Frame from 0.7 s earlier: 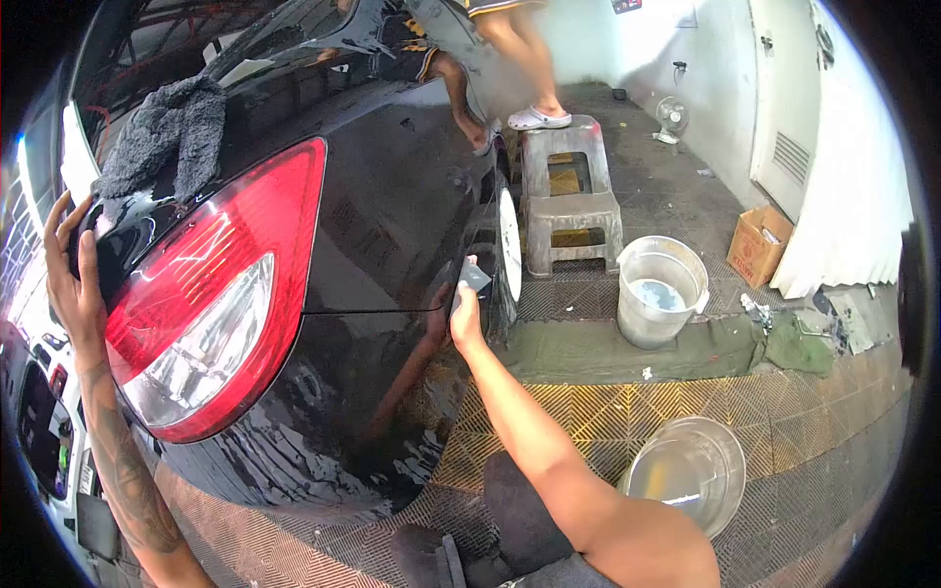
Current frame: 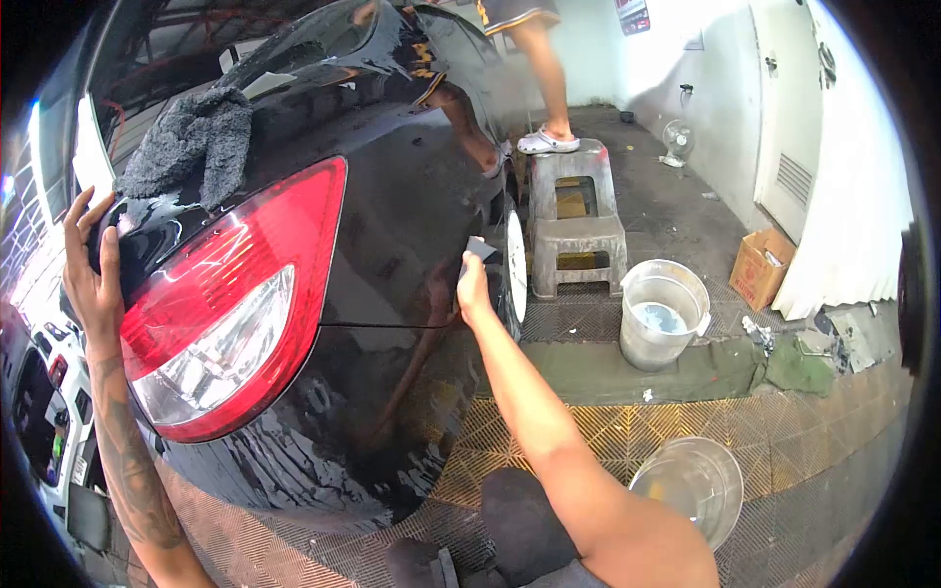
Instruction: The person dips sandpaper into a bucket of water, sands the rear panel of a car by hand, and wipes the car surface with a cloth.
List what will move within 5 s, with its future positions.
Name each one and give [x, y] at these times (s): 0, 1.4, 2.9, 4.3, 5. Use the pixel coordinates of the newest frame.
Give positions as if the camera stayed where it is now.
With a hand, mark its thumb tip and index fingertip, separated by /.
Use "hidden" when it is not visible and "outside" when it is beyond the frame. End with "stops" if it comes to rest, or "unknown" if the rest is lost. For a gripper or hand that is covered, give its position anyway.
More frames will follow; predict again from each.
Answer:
dark gray sandpaper sheet: [479, 248] [471, 224] [385, 297] [451, 255] [685, 461]
left hand: [103, 227]/[90, 189] [106, 230]/[90, 191] [109, 228]/[98, 206] [112, 225]/[103, 198] [101, 228]/[92, 191]
right hand: [461, 262]/[452, 258] [453, 235]/[455, 234] [366, 324]/[360, 261] [434, 286]/[432, 276] [690, 450]/[683, 455]

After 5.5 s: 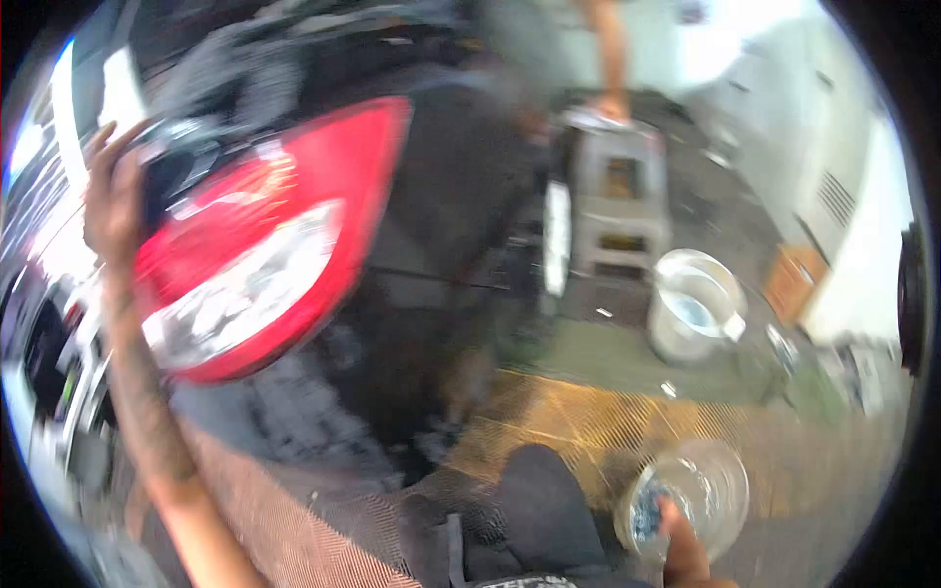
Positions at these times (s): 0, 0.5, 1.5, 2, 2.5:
dark gray sandpaper sheet: [648, 513] [651, 483] [641, 296] [657, 448] [654, 507]
left hand: [130, 155]/[134, 125] [135, 156]/[114, 129] [124, 155]/[123, 121] unknown
right hand: [654, 498]/[643, 499] [713, 384]/[717, 379] [671, 253]/[655, 263] unknown

